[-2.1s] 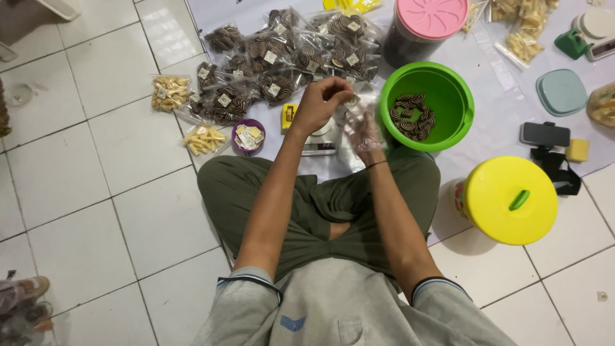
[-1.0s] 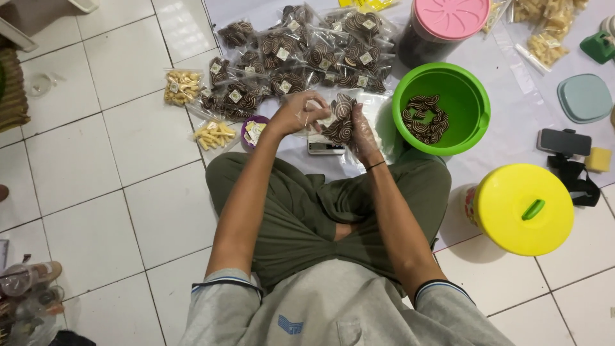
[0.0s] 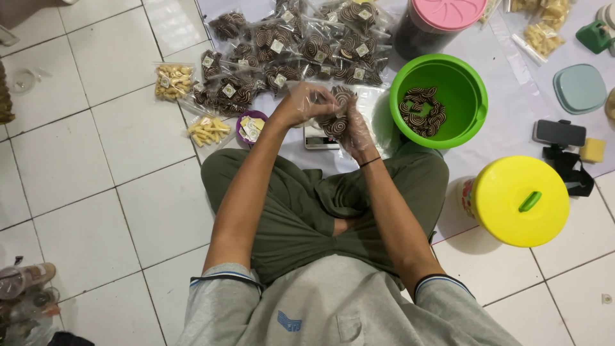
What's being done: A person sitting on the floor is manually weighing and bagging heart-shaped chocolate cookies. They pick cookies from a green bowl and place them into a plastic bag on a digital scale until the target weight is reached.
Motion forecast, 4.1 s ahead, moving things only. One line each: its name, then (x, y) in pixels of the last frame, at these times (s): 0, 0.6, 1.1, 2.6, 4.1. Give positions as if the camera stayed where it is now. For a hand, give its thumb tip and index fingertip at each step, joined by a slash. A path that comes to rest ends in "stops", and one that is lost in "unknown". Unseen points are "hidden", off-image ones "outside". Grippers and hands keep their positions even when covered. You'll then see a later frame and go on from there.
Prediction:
clear bag of chocolate swirl cookies: (335, 111) (338, 106) (341, 90) (330, 144) (330, 145)
left hand: (338, 109)/(335, 104) (317, 94)/(323, 88) (347, 102)/(341, 93) (326, 124)/(322, 118) (319, 119)/(321, 117)
right hand: (360, 95)/(331, 94) (357, 98)/(341, 97) (358, 102)/(349, 91) (343, 121)/(344, 111) (352, 117)/(351, 109)

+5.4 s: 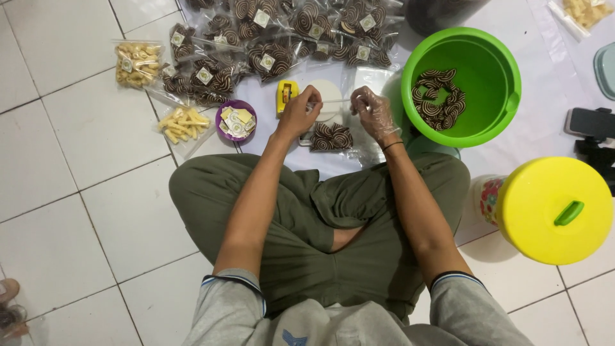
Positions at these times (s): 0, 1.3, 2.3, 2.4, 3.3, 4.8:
clear bag of chocolate swirl cookies: (332, 130) (332, 129) (335, 127) (335, 127) (334, 130) (343, 121)
left hand: (321, 104)/(318, 101) (314, 112)/(317, 110) (316, 110)/(317, 106) (318, 110)/(318, 107) (333, 115)/(330, 115) (284, 106)/(279, 112)
right hand: (358, 97)/(350, 98) (354, 107)/(348, 101) (356, 107)/(351, 102) (350, 108)/(350, 100) (338, 114)/(339, 111) (361, 100)/(359, 102)

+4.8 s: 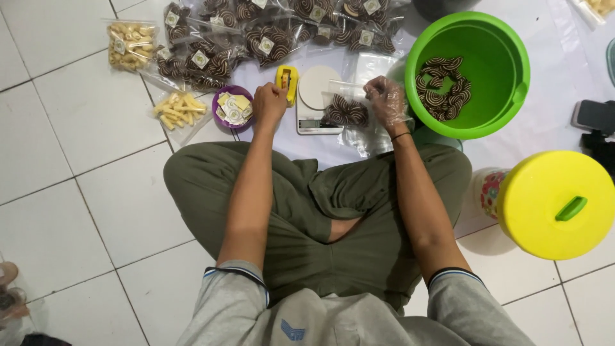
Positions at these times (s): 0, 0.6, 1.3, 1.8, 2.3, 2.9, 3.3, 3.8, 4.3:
left hand: (285, 90)/(280, 96) (289, 94)/(286, 96) (289, 107)/(287, 101) (279, 87)/(277, 98) (274, 80)/(273, 88) (281, 99)/(279, 107) (273, 107)/(274, 120) (271, 99)/(272, 98) (280, 91)/(281, 99)

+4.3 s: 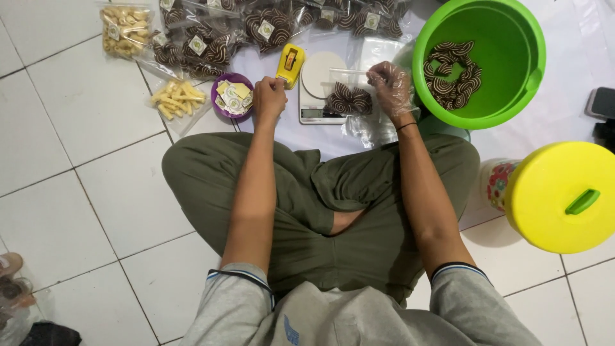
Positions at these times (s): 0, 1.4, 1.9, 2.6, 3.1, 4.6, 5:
left hand: (279, 80)/(280, 89) (294, 100)/(291, 103) (342, 94)/(352, 84) (343, 89)/(352, 78) (345, 85)/(344, 70) (346, 89)/(343, 84) (350, 89)/(346, 83)
right hand: (368, 76)/(369, 75) (364, 74)/(363, 74) (359, 79)/(357, 80) (359, 81)/(357, 79) (357, 82)/(353, 81) stops

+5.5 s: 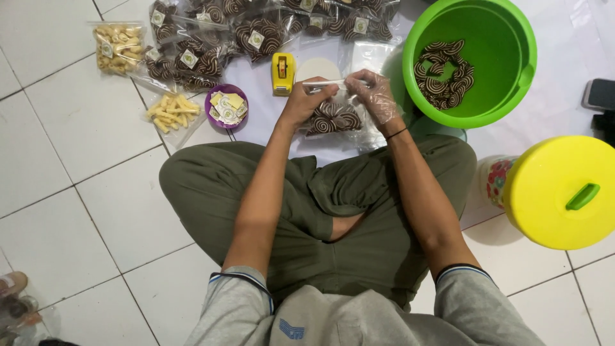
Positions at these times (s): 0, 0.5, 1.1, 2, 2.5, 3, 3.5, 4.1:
clear bag of chocolate swirl cookies: (332, 112) (325, 98) (316, 74) (215, 16) outside outside (234, 3) (241, 10)
left hand: (339, 89)/(335, 89) (323, 74)/(321, 76) (325, 80)/(306, 71) (234, 63)/(222, 26) (224, 46)/(214, 11) (245, 35)/outside (269, 50)/(259, 24) (349, 120)/(354, 109)
right hand: (346, 81)/(347, 80) (333, 94)/(338, 79) (342, 72)/(342, 65) (255, 22)/(258, 13) outside (251, 12)/outside (351, 63)/(350, 52) (363, 119)/(366, 96)

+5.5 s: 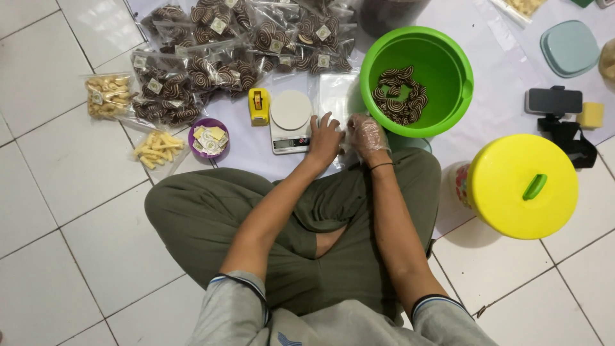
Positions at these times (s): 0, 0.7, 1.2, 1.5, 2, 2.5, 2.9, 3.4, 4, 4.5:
empty clear plastic bag: (338, 117) (338, 117) (338, 119) (337, 119) (326, 127) (300, 122) (296, 114) (307, 114) (316, 126) (322, 127)
left hand: (339, 146)/(341, 135) (340, 143)/(339, 141) (353, 143)/(349, 141) (351, 131)/(348, 130) (289, 86)/(286, 93) (273, 101)/(274, 105) (268, 105)/(263, 99) (316, 126)/(302, 92) (307, 122)/(300, 101) (312, 117)/(302, 118)
right hand: (350, 127)/(349, 129) (344, 131)/(351, 134) (345, 129)/(350, 131) (346, 129)/(346, 127) (344, 111)/(328, 106) (315, 130)/(315, 111) (331, 126)/(328, 100) (331, 122)/(328, 124) (324, 111)/(326, 111) (327, 108)/(339, 106)

